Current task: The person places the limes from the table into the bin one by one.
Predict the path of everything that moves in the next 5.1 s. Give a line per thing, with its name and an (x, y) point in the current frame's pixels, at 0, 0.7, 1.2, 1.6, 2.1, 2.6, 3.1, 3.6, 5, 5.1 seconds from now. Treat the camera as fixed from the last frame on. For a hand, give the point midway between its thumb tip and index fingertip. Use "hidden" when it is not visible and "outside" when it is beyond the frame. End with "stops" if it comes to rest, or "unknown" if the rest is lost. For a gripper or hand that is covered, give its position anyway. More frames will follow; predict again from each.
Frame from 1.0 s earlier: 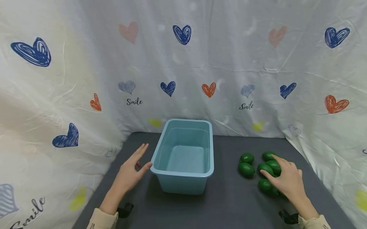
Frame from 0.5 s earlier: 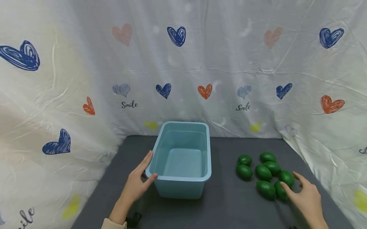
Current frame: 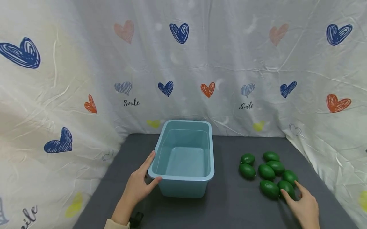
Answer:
green lime: (286, 189) (287, 191) (286, 191) (288, 190) (288, 187) (284, 178) (274, 172) (257, 167) (220, 144) (218, 144)
right hand: (274, 183) (273, 186) (274, 187) (275, 186) (276, 183) (274, 175) (265, 170) (246, 165) (212, 148) (211, 148)

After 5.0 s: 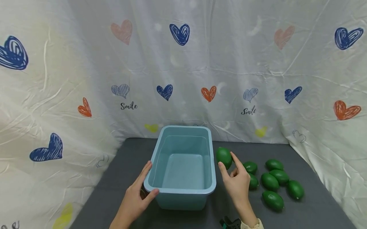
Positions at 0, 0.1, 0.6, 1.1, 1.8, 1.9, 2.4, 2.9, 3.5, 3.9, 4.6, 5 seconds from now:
green lime: (224, 158) (222, 157) (215, 156) (187, 159) stops
right hand: (213, 155) (212, 155) (203, 154) (199, 153) (207, 158) (209, 160) (229, 172) (254, 184) (258, 191) (257, 194) (260, 195) (261, 192)

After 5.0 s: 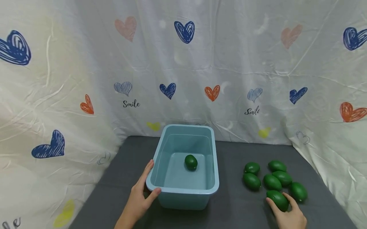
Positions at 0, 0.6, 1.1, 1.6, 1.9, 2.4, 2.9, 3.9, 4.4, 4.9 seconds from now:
green lime: (278, 200) (266, 191) (252, 183) (240, 172) (236, 168) (230, 165) (217, 167) (207, 169) (201, 173) (193, 182)
right hand: (263, 194) (252, 184) (237, 175) (225, 166) (220, 163) (216, 160) (203, 162) (193, 164) (193, 163) (208, 161)

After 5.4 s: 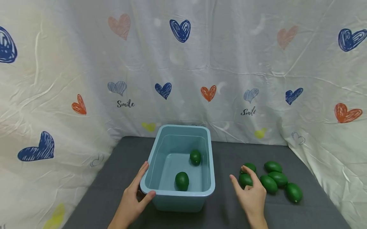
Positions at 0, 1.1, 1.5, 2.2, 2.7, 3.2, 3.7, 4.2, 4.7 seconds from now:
right hand: (224, 168) (237, 181) (239, 182) (239, 180) (237, 181) (237, 182) (240, 187) (238, 184) (240, 181)

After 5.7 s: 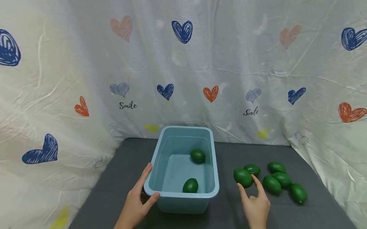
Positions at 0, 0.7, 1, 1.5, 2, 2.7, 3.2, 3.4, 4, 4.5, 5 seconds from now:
green lime: (243, 177) (235, 172) (233, 169) (226, 165) (221, 164) (210, 164) (202, 167) (185, 191) stops
right hand: (232, 176) (224, 170) (222, 167) (216, 164) (210, 163) (200, 163) (198, 163) (198, 164) (203, 166) (216, 165) (231, 168)

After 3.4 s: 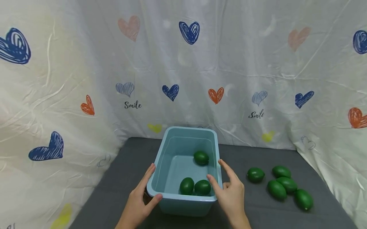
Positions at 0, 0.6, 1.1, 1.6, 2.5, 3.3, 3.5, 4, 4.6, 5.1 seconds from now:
right hand: (202, 166) (207, 168) (220, 168) (235, 171) (259, 183) (264, 188) (263, 186) stops

